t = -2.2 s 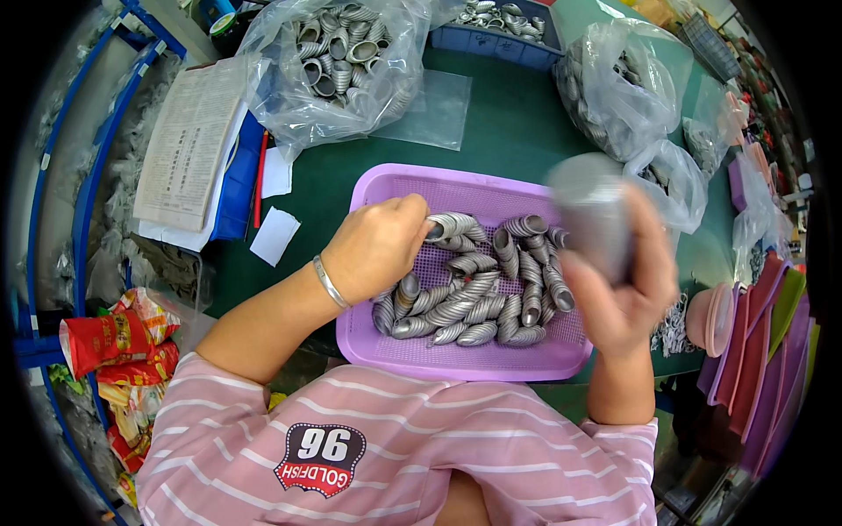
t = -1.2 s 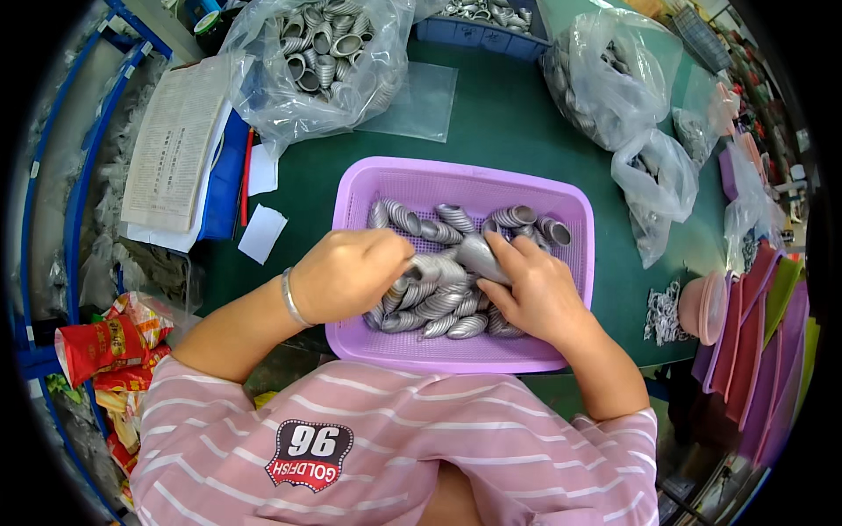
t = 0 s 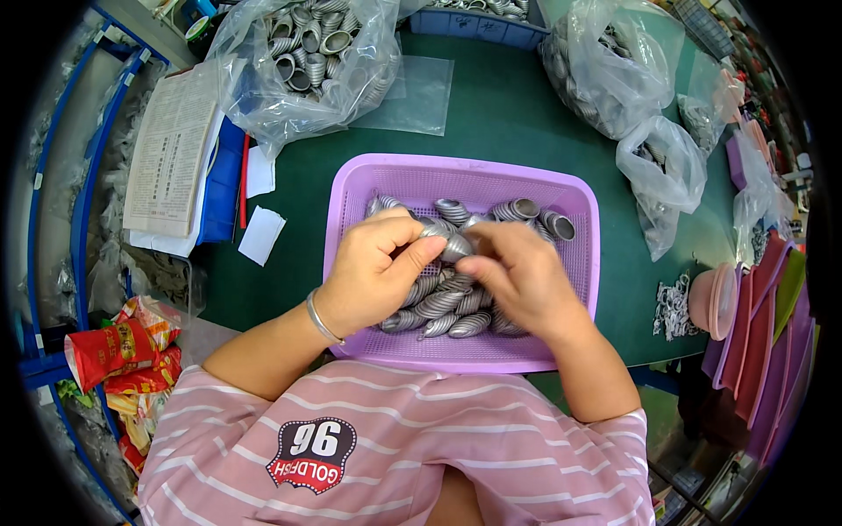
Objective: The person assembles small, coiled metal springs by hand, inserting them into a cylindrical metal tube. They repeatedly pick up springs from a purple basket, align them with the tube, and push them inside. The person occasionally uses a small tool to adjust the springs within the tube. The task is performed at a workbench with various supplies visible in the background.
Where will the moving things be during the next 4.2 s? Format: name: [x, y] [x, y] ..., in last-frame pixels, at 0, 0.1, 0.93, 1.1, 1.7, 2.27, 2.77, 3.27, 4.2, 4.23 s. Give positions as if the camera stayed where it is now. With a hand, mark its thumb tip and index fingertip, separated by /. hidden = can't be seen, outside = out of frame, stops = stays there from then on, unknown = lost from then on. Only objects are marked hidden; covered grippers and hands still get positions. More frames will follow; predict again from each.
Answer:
smooth solid metal cylinder: [476, 229] [485, 240] [486, 243] [653, 286] [547, 227] [503, 232] [508, 224] stops
ribbed silver coil piece: [447, 242] [432, 227] [413, 227] [422, 226] [401, 218] [369, 188] [451, 266] [456, 270] [460, 252] [466, 255]
left hand: [439, 241]/[428, 247] [420, 235]/[416, 233] [403, 244]/[388, 232] [407, 246]/[393, 236] [384, 227]/[375, 219] [347, 182]/[361, 173] [446, 289]/[432, 215] [439, 292]/[427, 236] [437, 270]/[436, 247] [437, 267]/[436, 246]
right hand: [456, 272]/[475, 232] [482, 259]/[511, 230] [491, 280]/[521, 198] [539, 314]/[599, 214] [500, 281]/[544, 197] [504, 256]/[520, 201] [517, 247]/[526, 203] [475, 281]/[459, 244] [464, 277]/[473, 236] [465, 275]/[476, 235]

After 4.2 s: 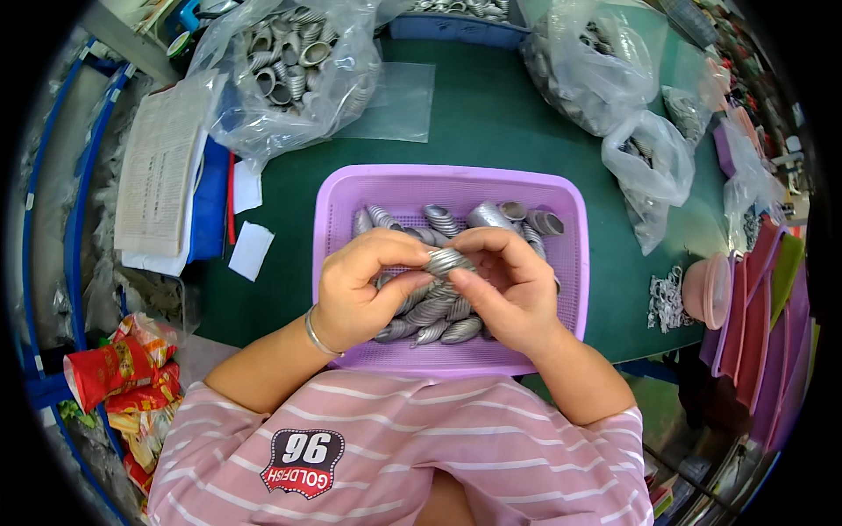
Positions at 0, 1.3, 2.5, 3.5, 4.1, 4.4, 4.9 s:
smooth solid metal cylinder: [491, 220] [491, 220] [491, 220] [491, 231] [592, 249] stops
ribbed silver coil piece: [449, 262] [498, 275] [446, 295] hidden hidden hidden hidden
left hand: [421, 276]/[418, 255] [409, 250]/[408, 223] [371, 266]/[376, 239] [373, 254]/[398, 237] [348, 310]/[373, 269] [374, 292]/[397, 259] [434, 264]/[447, 246]
right hand: [450, 282]/[458, 241] [504, 281]/[523, 232] [471, 293]/[465, 267] [504, 250]/[505, 201] [604, 240]/[587, 218] [595, 240]/[583, 225] [595, 239]/[586, 224]

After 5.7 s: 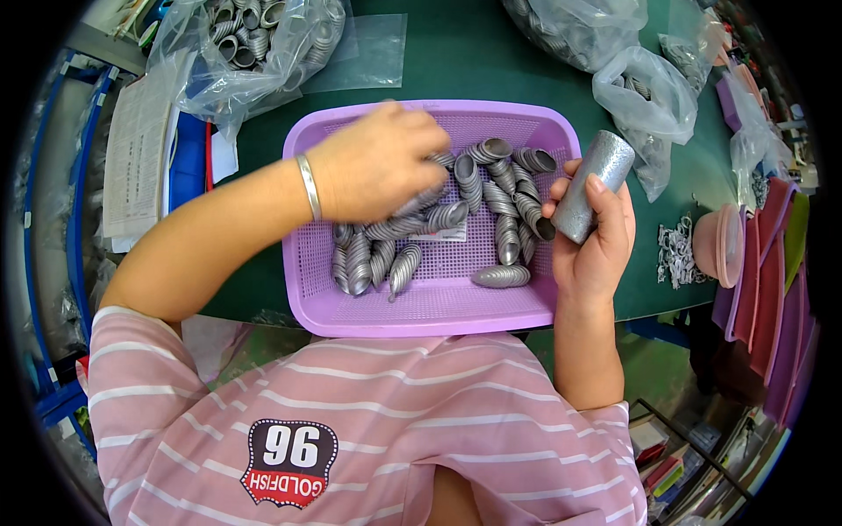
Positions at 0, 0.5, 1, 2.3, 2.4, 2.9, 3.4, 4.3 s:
smooth solid metal cylinder: [592, 187] [587, 187] [565, 189] [466, 160] [588, 122] [436, 196] [489, 165] [449, 222]
ribbed silver coil piece: hidden hidden [407, 191] [403, 201] [400, 199] [394, 215] [396, 202] [451, 215]
left hand: [405, 211]/[425, 197] [406, 254]/[426, 233] [402, 223]/[412, 186] [385, 200]/[389, 235] [384, 202]/[386, 236] [377, 212]/[368, 224] [362, 212]/[366, 204] [396, 211]/[407, 186]
right hand: [596, 176]/[590, 159] [587, 178]/[582, 163] [547, 187]/[560, 149] [471, 215]/[488, 96] [471, 216]/[510, 90] [457, 241]/[442, 168] [482, 222]/[504, 124] [432, 245]/[435, 195]

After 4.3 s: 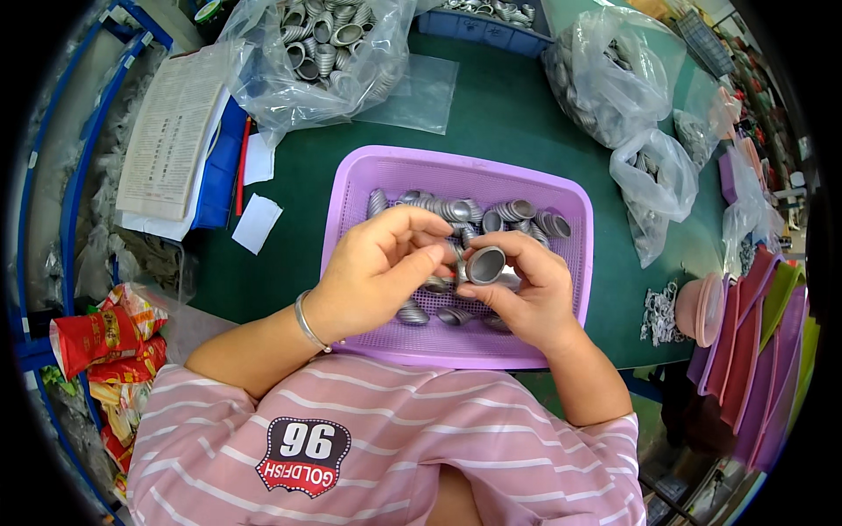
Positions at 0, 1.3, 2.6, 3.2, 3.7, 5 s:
ribbed silver coil piece: [483, 266] [452, 267] [424, 232] hidden hidden hidden
ribbed silver coil piece: [454, 316] [454, 316] hidden [459, 292] [473, 286] [472, 296]
left hand: [439, 256]/[449, 235] [448, 278]/[454, 244] [444, 228]/[452, 213] [448, 244]/[443, 260] [454, 289]/[454, 270] [464, 296]/[471, 259]
right hand: [461, 288]/[473, 247] [469, 279]/[474, 256] [458, 317]/[456, 311] [472, 307]/[461, 270] [475, 306]/[471, 266] [462, 283]/[464, 271]

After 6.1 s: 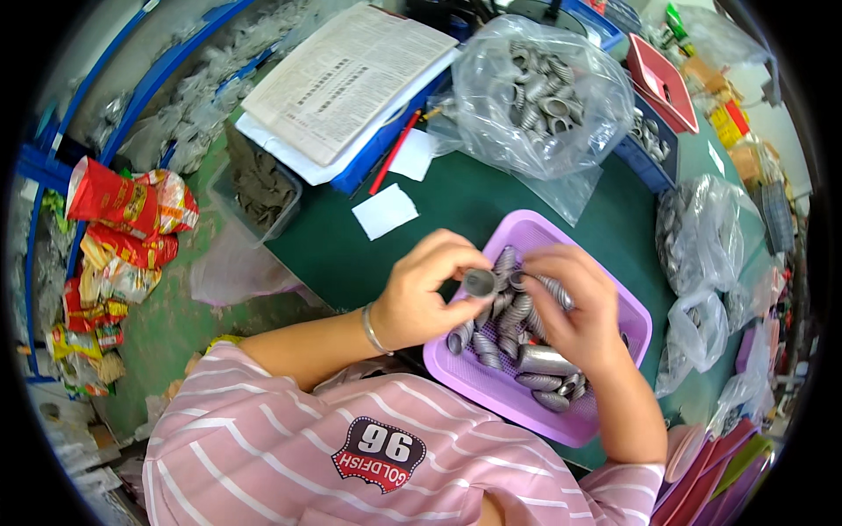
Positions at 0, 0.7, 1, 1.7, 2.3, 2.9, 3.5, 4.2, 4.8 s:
ribbed silver coil piece: [479, 281] [393, 288] [415, 288] [416, 289] [416, 284] [420, 286] [417, 286] [416, 292] [421, 307]
thin metal needle file: hidden hidden [430, 219] [420, 267] [412, 278] [413, 281] [423, 282] [422, 285] [428, 301]
left hand: [486, 297]/[485, 267] [399, 295]/[389, 276] [419, 295]/[413, 275] [421, 292]/[406, 278] [419, 287]/[404, 278] [416, 290]/[405, 277] [413, 285]/[402, 279] [413, 292]/[399, 286] [422, 303]/[409, 291]
right hand: [527, 284]/[529, 271] [371, 214]/[372, 210] [444, 215]/[444, 207] [450, 264]/[439, 260] [435, 281]/[432, 274] [438, 280]/[439, 279] [447, 283]/[451, 283] [452, 284]/[448, 280] [457, 311]/[460, 312]

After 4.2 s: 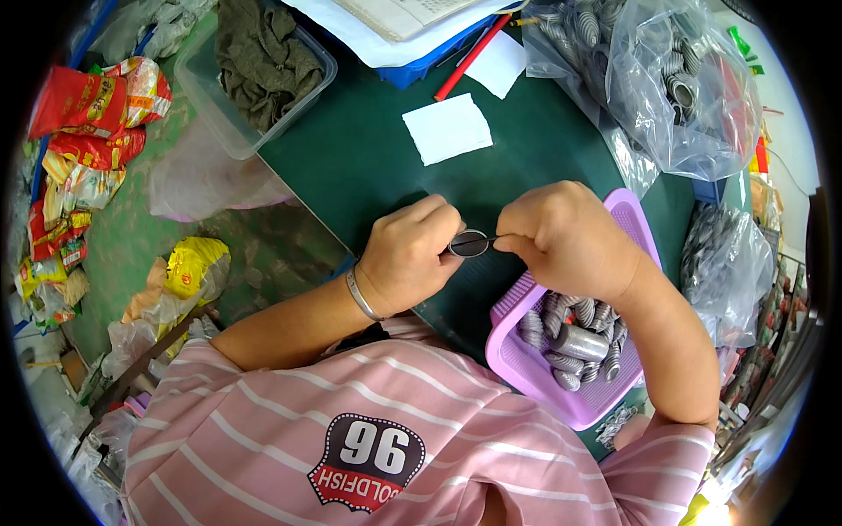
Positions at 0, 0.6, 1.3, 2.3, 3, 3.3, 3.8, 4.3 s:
ribbed silver coil piece: [468, 243] [479, 268] [573, 277] [584, 309] [589, 308] [586, 302] [582, 308] [610, 319]
thin metal needle file: [484, 239] [503, 274] [614, 309] [631, 341] [624, 332] [627, 338] [624, 334] [622, 332]
left hand: [461, 240]/[450, 232] [476, 260]/[472, 249] [591, 291]/[583, 272] [593, 306]/[603, 306] [601, 311]/[604, 307] [603, 300]/[602, 304] [594, 316]/[595, 303] [644, 291]/[600, 311]
right hand: [524, 248]/[522, 243] [535, 293]/[543, 298] [625, 342]/[630, 346] [630, 352]/[632, 375] [630, 341]/[625, 347] [621, 354]/[627, 368] [628, 347]/[623, 351] [620, 347]/[621, 354]

